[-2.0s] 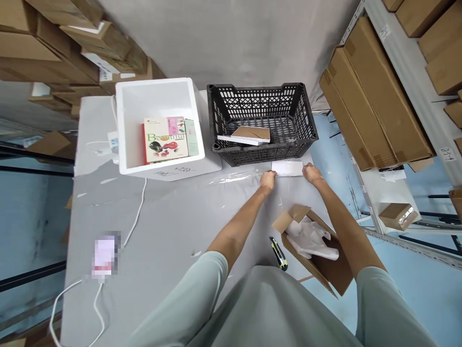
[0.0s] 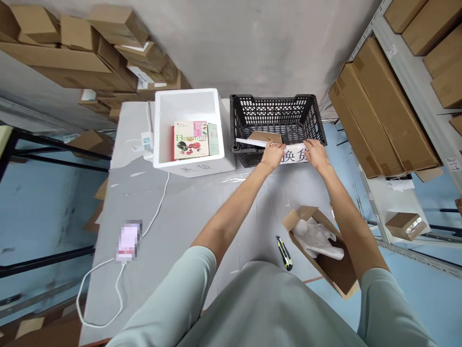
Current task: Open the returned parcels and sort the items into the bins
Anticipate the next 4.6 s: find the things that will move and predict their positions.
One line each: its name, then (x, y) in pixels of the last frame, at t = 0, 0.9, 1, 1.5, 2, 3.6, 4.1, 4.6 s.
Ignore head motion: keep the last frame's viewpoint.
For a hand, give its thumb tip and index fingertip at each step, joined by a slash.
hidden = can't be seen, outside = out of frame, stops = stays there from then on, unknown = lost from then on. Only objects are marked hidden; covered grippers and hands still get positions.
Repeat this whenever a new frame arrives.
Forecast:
small brown cardboard box with white packing: (323, 250) (323, 250) (323, 250) (323, 250) (326, 279) (329, 275) (332, 268) (400, 295)
left hand: (283, 152)/(286, 149) (262, 181)/(266, 176) (262, 195)/(266, 190) (251, 269)/(256, 265) (306, 256)/(295, 227) (309, 280)/(312, 249) (315, 253)/(312, 231) (369, 277)/(380, 259)
right hand: (305, 151)/(301, 144) (306, 170)/(307, 164) (303, 178)/(303, 173) (352, 277)/(364, 277) (351, 313)/(346, 296) unknown

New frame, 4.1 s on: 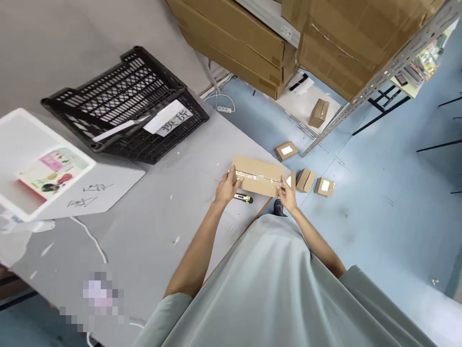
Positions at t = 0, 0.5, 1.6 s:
small brown cardboard box with white packing: (261, 177) (316, 160) hidden
left hand: (243, 178)/(235, 167) (298, 164)/(299, 147) (232, 227)/(230, 220)
right hand: (278, 185)/(281, 176) (329, 174)/(335, 167) (258, 194)/(257, 191)

